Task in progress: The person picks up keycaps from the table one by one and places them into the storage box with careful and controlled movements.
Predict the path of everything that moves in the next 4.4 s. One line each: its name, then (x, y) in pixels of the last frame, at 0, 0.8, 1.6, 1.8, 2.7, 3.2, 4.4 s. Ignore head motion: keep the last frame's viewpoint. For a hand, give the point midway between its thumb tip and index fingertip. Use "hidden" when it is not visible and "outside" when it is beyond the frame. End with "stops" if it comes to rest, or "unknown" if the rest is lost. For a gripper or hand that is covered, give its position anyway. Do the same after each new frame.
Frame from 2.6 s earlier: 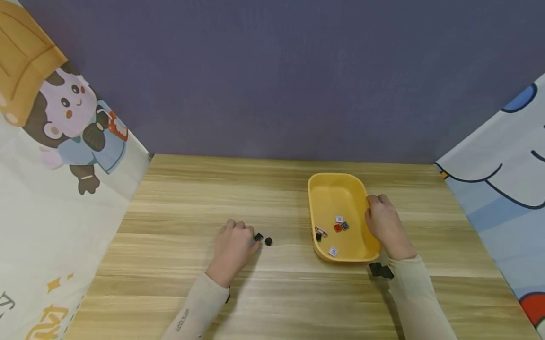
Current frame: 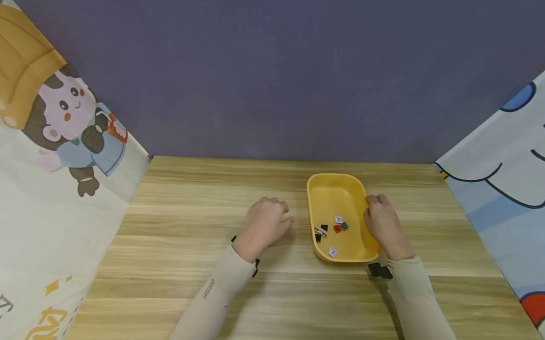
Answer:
black keycap: (268, 243) (268, 243) (267, 242) (267, 241) (299, 213) (330, 197) (328, 212)
left hand: (293, 217) (268, 249) (268, 247) (267, 247) (300, 218) (332, 202) (314, 207)

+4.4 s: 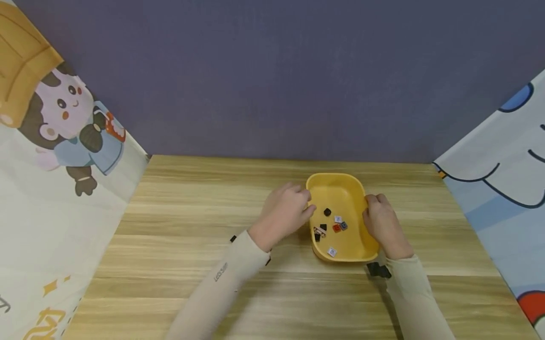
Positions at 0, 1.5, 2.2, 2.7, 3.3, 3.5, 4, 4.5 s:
black keycap: (233, 239) (234, 239) (236, 235) (253, 227) (317, 208) (329, 207) (329, 224) (329, 224)
left hand: (314, 207) (232, 249) (233, 246) (252, 237) (315, 214) (327, 213) (333, 213) (316, 220)

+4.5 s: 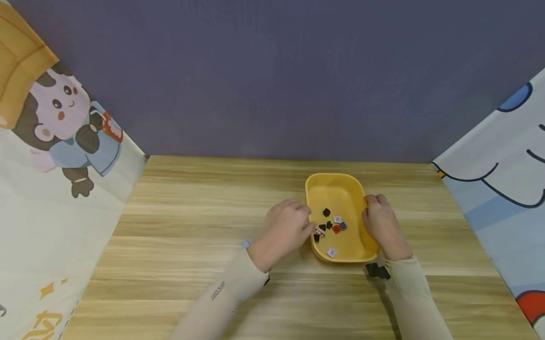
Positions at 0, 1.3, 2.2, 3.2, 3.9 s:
long light blue keycap: (246, 245) (247, 249) (248, 247) (334, 204) (333, 215)
left hand: (315, 220) (246, 256) (247, 252) (333, 211) (337, 202)

